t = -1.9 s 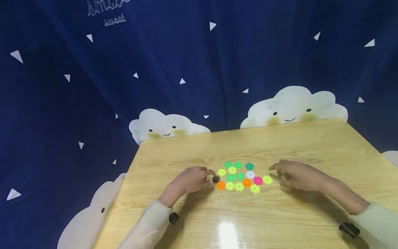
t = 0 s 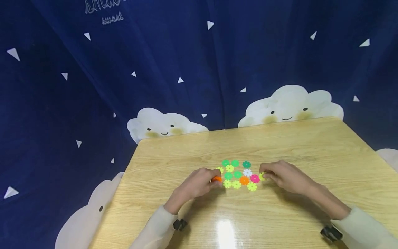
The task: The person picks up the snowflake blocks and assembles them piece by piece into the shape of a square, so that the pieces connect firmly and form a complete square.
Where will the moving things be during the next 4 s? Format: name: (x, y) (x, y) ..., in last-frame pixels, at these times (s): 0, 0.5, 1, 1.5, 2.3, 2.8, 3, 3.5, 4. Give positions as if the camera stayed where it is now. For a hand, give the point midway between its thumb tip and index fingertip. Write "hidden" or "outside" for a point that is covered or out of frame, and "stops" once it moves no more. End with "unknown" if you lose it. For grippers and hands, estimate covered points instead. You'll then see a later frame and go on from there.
orange snowflake block: (217, 178) (224, 174) (229, 173) (230, 174) (231, 179) (233, 181) (234, 182) (235, 182) (231, 187)
yellow snowflake block: (262, 176) (255, 167) (245, 167) (238, 170) (238, 174) (240, 177) (240, 177) (240, 178) hidden
left hand: (222, 184) (228, 175) (231, 171) (232, 173) (233, 177) (236, 179) stops
right hand: (264, 178) (256, 166) (247, 169) (241, 171) (241, 175) (246, 177) (246, 177) (244, 175) (238, 179)

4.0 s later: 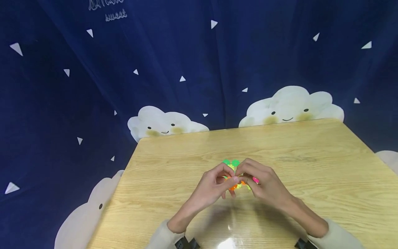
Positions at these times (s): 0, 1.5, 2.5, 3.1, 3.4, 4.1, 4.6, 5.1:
orange snowflake block: (233, 186) (201, 171) (203, 172) (209, 174) (213, 176) (222, 181) stops
yellow snowflake block: hidden (207, 163) (211, 165) (218, 171) (222, 172) (231, 177) stops
yellow snowflake block: (252, 186) (252, 186) (254, 190) (251, 189) (245, 181) (241, 169) stops
left hand: (239, 179) (209, 163) (213, 166) (221, 170) (226, 173) (236, 178) stops
right hand: (239, 179) (252, 183) (252, 190) (251, 190) (246, 180) (244, 166) stops

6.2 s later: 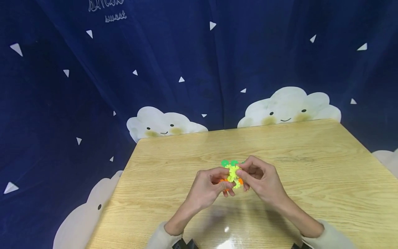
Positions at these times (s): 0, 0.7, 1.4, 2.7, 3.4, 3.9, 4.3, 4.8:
orange snowflake block: (223, 182) (228, 193) (224, 186) (213, 180) (211, 181) (213, 181) (215, 181) (217, 182)
yellow snowflake block: (231, 178) (232, 184) (229, 182) (218, 178) (217, 178) (218, 179) (220, 179) (221, 179)
yellow snowflake block: (234, 171) (233, 174) (234, 176) (225, 175) (225, 174) (226, 175) (227, 175) (229, 176)
pink snowflake block: (255, 181) (255, 181) (255, 181) (255, 181) (255, 183) (253, 183) (247, 173) (242, 169)
right hand: (238, 172) (235, 174) (241, 170) (255, 176) (253, 184) (254, 182) (248, 174) (244, 168)

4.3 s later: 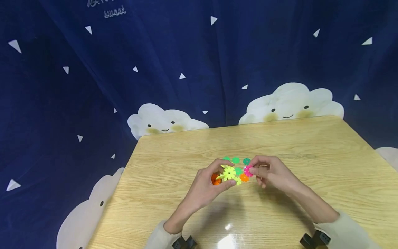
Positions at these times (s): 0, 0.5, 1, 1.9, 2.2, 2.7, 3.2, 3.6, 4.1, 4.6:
orange snowflake block: (216, 178) (218, 179) (219, 182) (220, 184) (220, 185) (221, 188) hidden hidden hidden hidden
yellow snowflake block: (221, 176) (222, 177) (223, 179) (223, 180) (223, 182) (222, 185) (222, 183) (217, 182) (213, 180) (210, 177)
yellow snowflake block: (229, 173) (230, 174) (231, 175) (231, 178) (230, 178) (227, 181) (228, 180) (225, 178) (220, 175) (215, 172)
pink snowflake block: (249, 171) (244, 167) (241, 170) (239, 172) (238, 172) (235, 174) (235, 175) (233, 174) (228, 171) (222, 167)
left hand: (236, 173) (237, 174) (238, 176) (238, 179) (238, 179) (240, 179) (239, 176) (237, 175) (232, 173) (227, 166)
right hand: (250, 171) (245, 166) (243, 171) (242, 174) (240, 174) (237, 173) (240, 171) (249, 160) (251, 164) (248, 172)

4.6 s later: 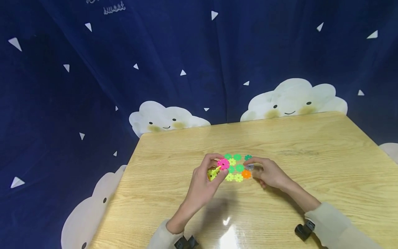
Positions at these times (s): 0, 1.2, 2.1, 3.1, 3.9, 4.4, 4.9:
orange snowflake block: hidden (221, 197) (221, 198) (226, 200) (227, 201) (231, 202) (231, 199)
yellow snowflake block: (212, 175) (222, 187) (222, 187) (227, 188) stops
yellow snowflake block: (217, 169) hidden (221, 177) (225, 177) stops
pink snowflake block: (223, 165) (221, 166) (221, 167) (228, 168) (229, 171) (229, 170) (224, 169)
green snowflake block: (240, 168) (243, 179) (243, 178) (238, 165) (236, 170) (235, 168) (233, 166)
left hand: (228, 164) (224, 166) (225, 165) (229, 164) (228, 165) (229, 165) (238, 171)
right hand: (250, 169) (251, 180) (245, 180) (242, 167) (240, 170) (238, 169) (235, 169)

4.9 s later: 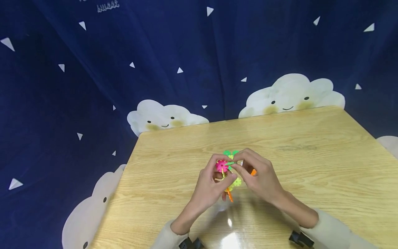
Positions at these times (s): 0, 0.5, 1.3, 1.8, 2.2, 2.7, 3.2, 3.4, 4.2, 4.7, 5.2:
orange snowflake block: (229, 196) (216, 189) (213, 187) (214, 188) (214, 188) (214, 189) (214, 189) (215, 188) (218, 188) stops
yellow snowflake block: (228, 187) (218, 181) (215, 178) (216, 177) (217, 179) (217, 180) (219, 180) (219, 179) (220, 178) stops
yellow snowflake block: (223, 175) (213, 168) hidden hidden hidden hidden (215, 166) (215, 165) hidden hidden hidden
pink snowflake block: (222, 166) (213, 162) (211, 161) (211, 160) (213, 161) (216, 159) stops
green snowflake block: (231, 163) (222, 160) (220, 159) (220, 158) (222, 160) hidden hidden hidden (225, 159) stops
orange snowflake block: (254, 173) (254, 173) (254, 173) (253, 173) (254, 174) (255, 173) (256, 174) (251, 172) (237, 157) (234, 157) (232, 157)
left hand: (236, 168) (226, 161) (223, 159) (223, 159) (224, 160) (224, 157) (228, 159) (226, 159) (224, 155) (226, 156) (227, 155)
right hand: (233, 166) (245, 156) (250, 174) (251, 175) (254, 176) (257, 177) (257, 176) (252, 174) (242, 158) (239, 158) (238, 160)

